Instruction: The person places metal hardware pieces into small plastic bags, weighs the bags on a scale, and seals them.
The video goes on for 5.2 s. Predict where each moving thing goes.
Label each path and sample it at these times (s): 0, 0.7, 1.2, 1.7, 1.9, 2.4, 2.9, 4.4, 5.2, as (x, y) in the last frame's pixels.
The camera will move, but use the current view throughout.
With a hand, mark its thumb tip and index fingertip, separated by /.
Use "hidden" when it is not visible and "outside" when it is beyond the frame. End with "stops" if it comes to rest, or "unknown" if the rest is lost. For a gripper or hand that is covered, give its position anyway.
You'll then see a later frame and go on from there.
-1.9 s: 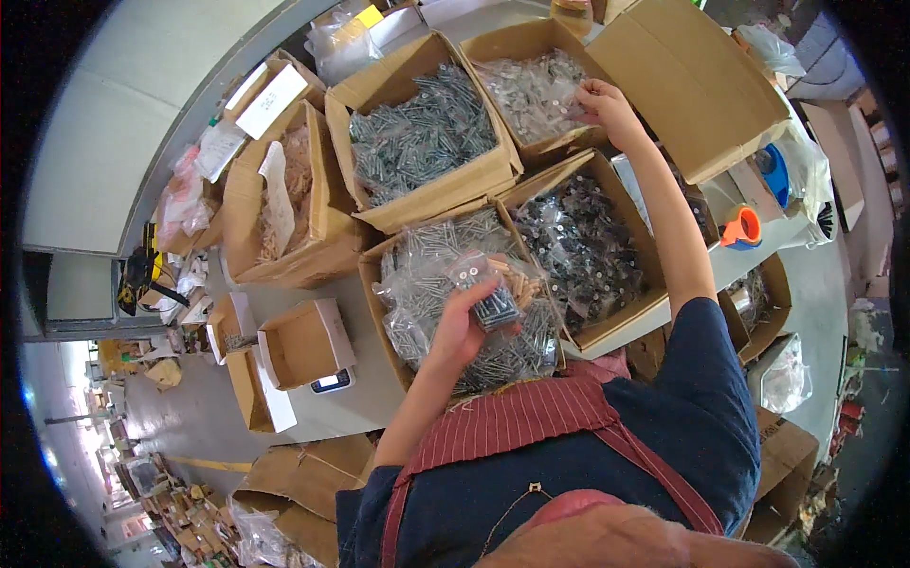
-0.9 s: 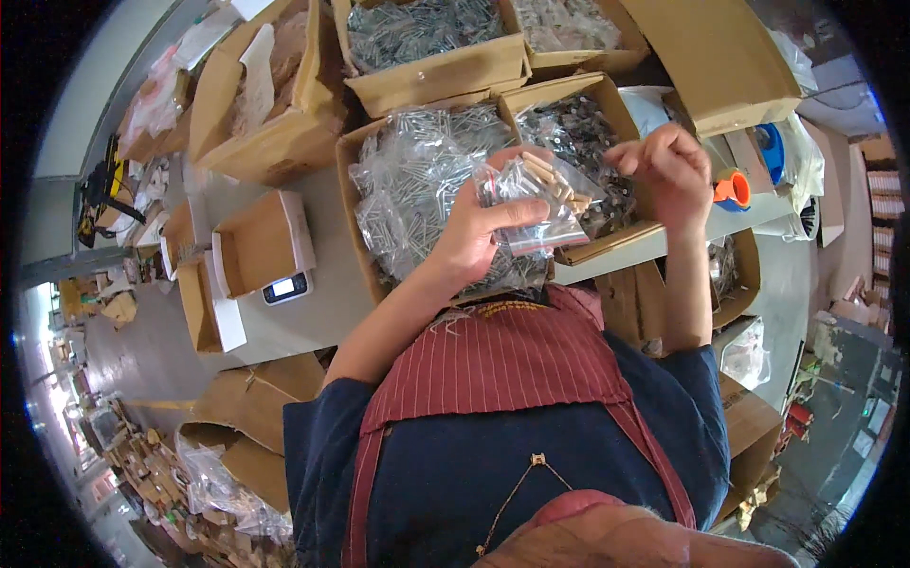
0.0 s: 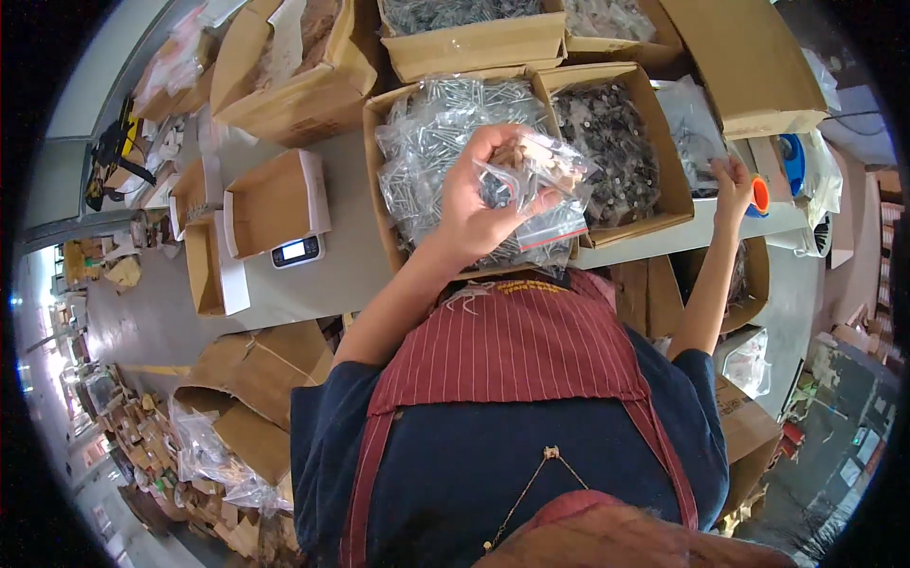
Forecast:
packet of thick blue-grey screws: (547, 227) (545, 224) (530, 234) (539, 255) (502, 237) (359, 308) (331, 324) (284, 233) (284, 233)
packet of wooden dowels: (547, 163) (535, 170) (531, 175) (555, 205) (503, 185) (335, 279) (304, 295) (268, 211) (268, 211)
packet of thin silver nails: hidden hidden hidden hidden hidden hidden (563, 172) (290, 225) (290, 225)
packet of dark round fittings: hidden hidden hidden hidden (597, 172) (641, 160) (585, 163) (284, 178) (284, 193)
tiny packet of black parts: hidden (714, 170) (727, 172) (504, 208) (448, 192) (334, 235) (300, 252) hidden (255, 211)
left hand: (554, 199)/(529, 142) (539, 200)/(517, 151) (539, 199)/(523, 153) (553, 226)/(541, 194) (501, 200)/(491, 174) (321, 251)/(345, 228) (307, 253)/(302, 268) (236, 219)/(233, 210) (232, 301)/(229, 294)
right hand: (713, 164)/(720, 158) (714, 178)/(717, 160) (736, 176)/(740, 164) (624, 158)/(624, 136) (598, 180)/(604, 150) (642, 156)/(640, 148) (572, 142)/(557, 130) (233, 191)/(236, 195) (388, 154)/(395, 144)

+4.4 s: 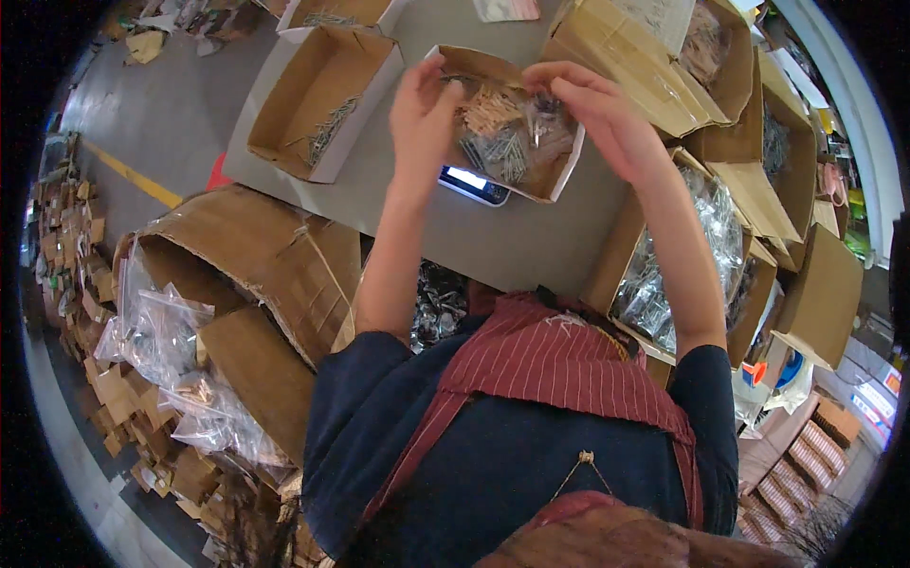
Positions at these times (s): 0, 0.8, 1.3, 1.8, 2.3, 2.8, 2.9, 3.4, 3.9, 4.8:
packet of dark round fittings: (545, 104) (526, 113) stops
clear zip bag: hidden hidden hidden hidden hidden outside outside outside (508, 1) (614, 85)
left hand: (460, 85)/(450, 68) (366, 176)/(371, 163) (282, 409)/(277, 395) (292, 382)/(293, 365) (457, 280)/(443, 260) (485, 259)/(478, 254) (491, 263)/(485, 260) (551, 67)/(531, 70) (501, 15)/(483, 18) (637, 164)/(637, 156)
right hand: (558, 84)/(534, 81) (622, 174)/(628, 170) (614, 160)/(618, 149) (611, 159)/(613, 152) (612, 165)/(612, 158) (701, 57)/(686, 53) (697, 56)/(684, 52) (665, 131)/(654, 129) (633, 159)/(630, 148) (661, 126)/(658, 89)

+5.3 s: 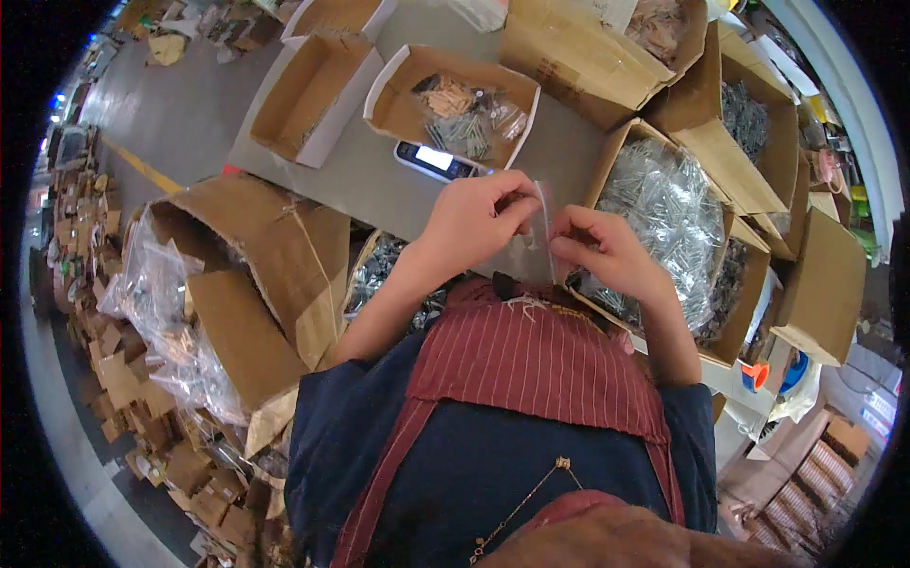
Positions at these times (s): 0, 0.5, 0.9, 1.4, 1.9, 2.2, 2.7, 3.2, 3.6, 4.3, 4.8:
packet of small white caps: (506, 119) (506, 119) (506, 119) (506, 119) (506, 119) (507, 124) (504, 131) (512, 165) (506, 206) (480, 244) hidden
clear zip bag: (523, 239) (519, 256) (542, 271) (497, 229) (472, 224) (462, 238) (474, 224) (490, 221) (491, 227) (490, 234) (484, 227)
left hand: (531, 204)/(530, 203) (548, 263)/(534, 267) (547, 260)/(544, 275) (492, 247)/(475, 251) (449, 246)/(438, 228) (429, 235)/(427, 217) (446, 223)/(447, 214) (463, 218)/(461, 201) (467, 222)/(470, 212) stops
right hand: (561, 246)/(560, 240) (540, 280)/(536, 272) (555, 265)/(566, 282) (545, 249)/(528, 237) (516, 215)/(519, 209) (504, 127)/(502, 119) (521, 112)/(512, 105) (531, 128)/(522, 117) (515, 176)/(502, 171) (474, 187)/(462, 178) (466, 123)/(479, 114)

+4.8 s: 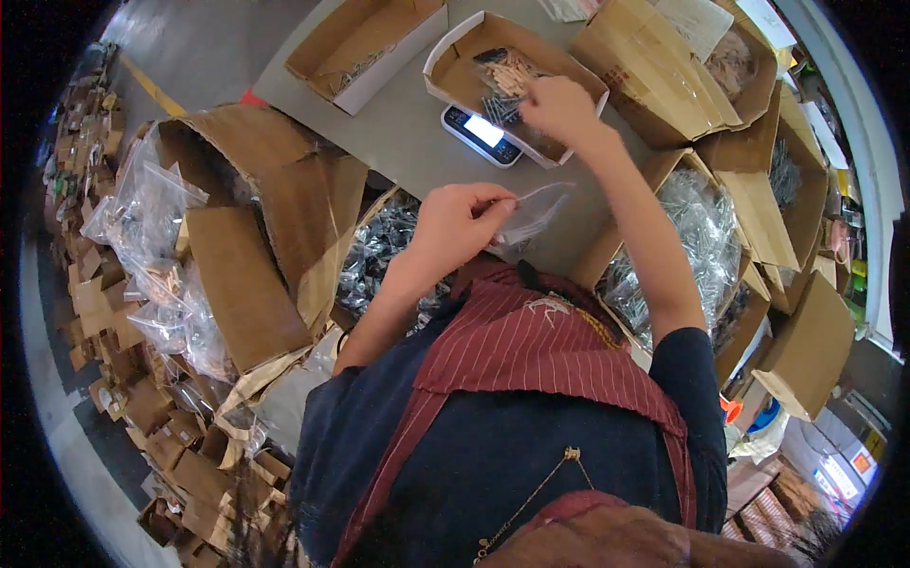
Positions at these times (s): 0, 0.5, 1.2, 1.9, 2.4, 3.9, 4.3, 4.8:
packet of thin silver nails: (525, 114) (569, 119) (545, 191) (540, 185) (517, 217) hidden hidden hidden
packet of dark round fittings: (543, 85) (543, 85) (543, 85) (543, 85) (543, 85) (541, 194) (547, 181) (602, 184)
left hand: (509, 205)/(510, 201) (524, 196)/(524, 192) (516, 204)/(518, 204) (516, 202)/(514, 201) (508, 194)/(515, 190) (513, 190)/(515, 189) stops
right hand: (521, 104)/(534, 98) (614, 105)/(603, 99) (575, 147)/(561, 149) (580, 147)/(564, 146) (543, 197)/(526, 185) (549, 201)/(537, 180) (564, 192)/(554, 170) (621, 167)/(595, 172)

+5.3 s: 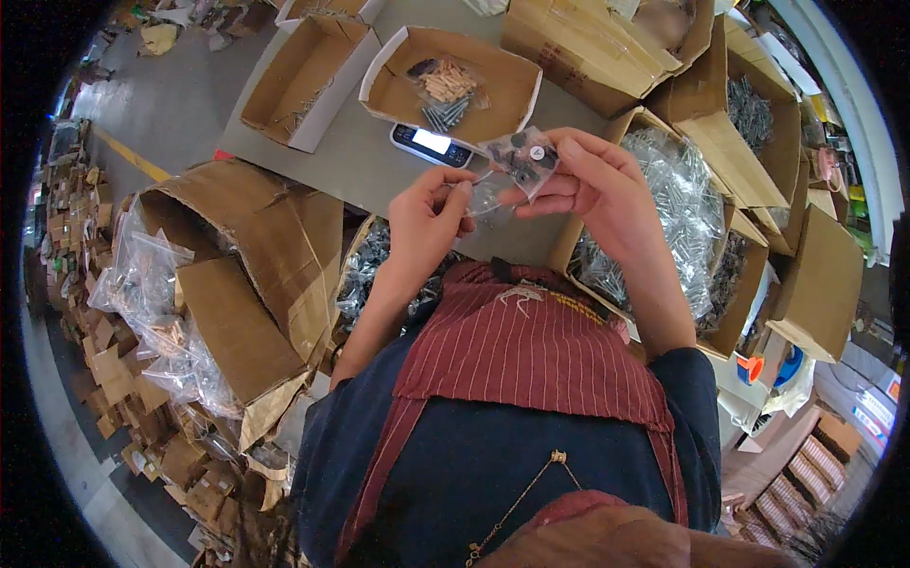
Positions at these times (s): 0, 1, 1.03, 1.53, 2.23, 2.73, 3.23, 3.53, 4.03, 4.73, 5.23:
packet of wooden dowels: (446, 81) (446, 81) (446, 81) (446, 81) (446, 81) (439, 87) (434, 93) (452, 62) (514, 142) (504, 160) (494, 160)
packet of dark round fittings: (522, 159) (560, 147) (560, 147) (569, 143) (485, 202) (483, 210) (497, 201) (481, 209) (480, 219) (478, 212) (486, 215)
clear zip bag: (491, 199) (496, 189) (496, 189) (495, 187) (488, 209) (498, 206) (513, 193) (487, 191) (481, 201) (471, 193) (485, 200)
left hand: (466, 187)/(472, 182) (469, 185)/(476, 178) (469, 185)/(476, 178) (468, 184)/(476, 180) (474, 193)/(480, 188) (465, 205)/(473, 199) (489, 194)/(496, 188) (458, 193)/(464, 183) (457, 170)/(466, 175) (442, 151)/(442, 154) (457, 171)/(459, 173)
right hand: (569, 143)/(526, 140) (566, 171)/(567, 141) (566, 170)/(570, 142) (569, 171)/(582, 142) (511, 191)/(489, 180) (461, 102)/(448, 82) (451, 95)/(440, 81) (474, 68)/(465, 56) (532, 119)/(506, 114) (507, 140)/(502, 138) (509, 151)/(502, 147)

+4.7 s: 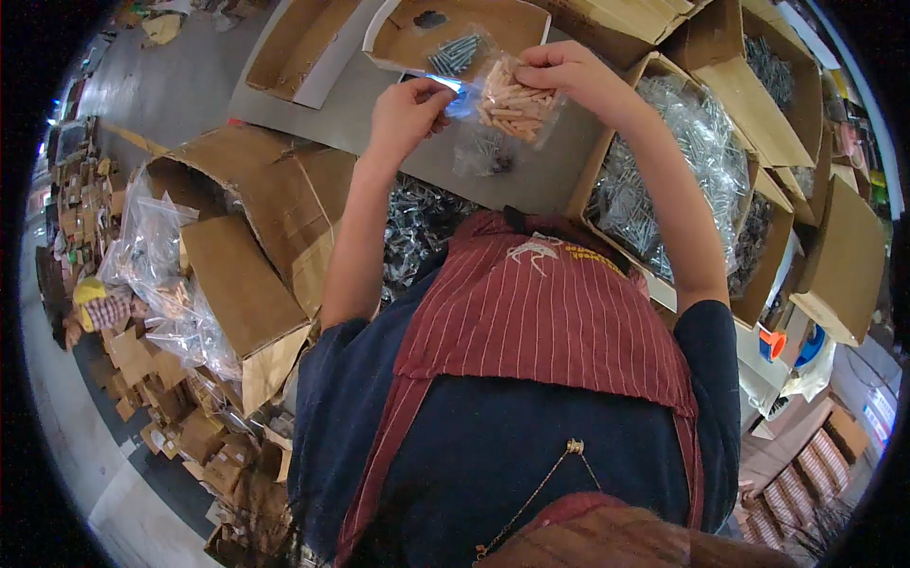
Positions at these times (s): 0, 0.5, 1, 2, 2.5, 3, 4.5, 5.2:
packet of thick blue-grey screws: (455, 55) (455, 55) (455, 55) (460, 25) (568, 64) (530, 124) (515, 117) (518, 149)
packet of wooden dowels: (516, 99) (505, 100) (473, 150) (481, 133) (512, 159) hidden (487, 165) hidden
tiny packet of black parts: (429, 20) (429, 20) (429, 20) (466, 15) (535, 53) hidden hidden hidden
clear zip bag: (483, 138) (497, 142) (472, 151) (496, 127) (530, 153) (511, 156) (497, 145) (509, 161)
left hand: (452, 95)/(452, 99) (467, 111)/(470, 114) (446, 129)/(452, 122) (461, 124)/(469, 120) (494, 142)/(503, 138) (493, 144)/(502, 135) (483, 126)/(490, 111) (493, 142)/(495, 123)
right hand: (518, 79)/(513, 79) (521, 91)/(514, 88) (465, 117)/(467, 113) (463, 39)/(455, 17) (599, 11)/(516, 22) (544, 151)/(514, 112) (535, 133)/(507, 105) (533, 138)/(529, 125)

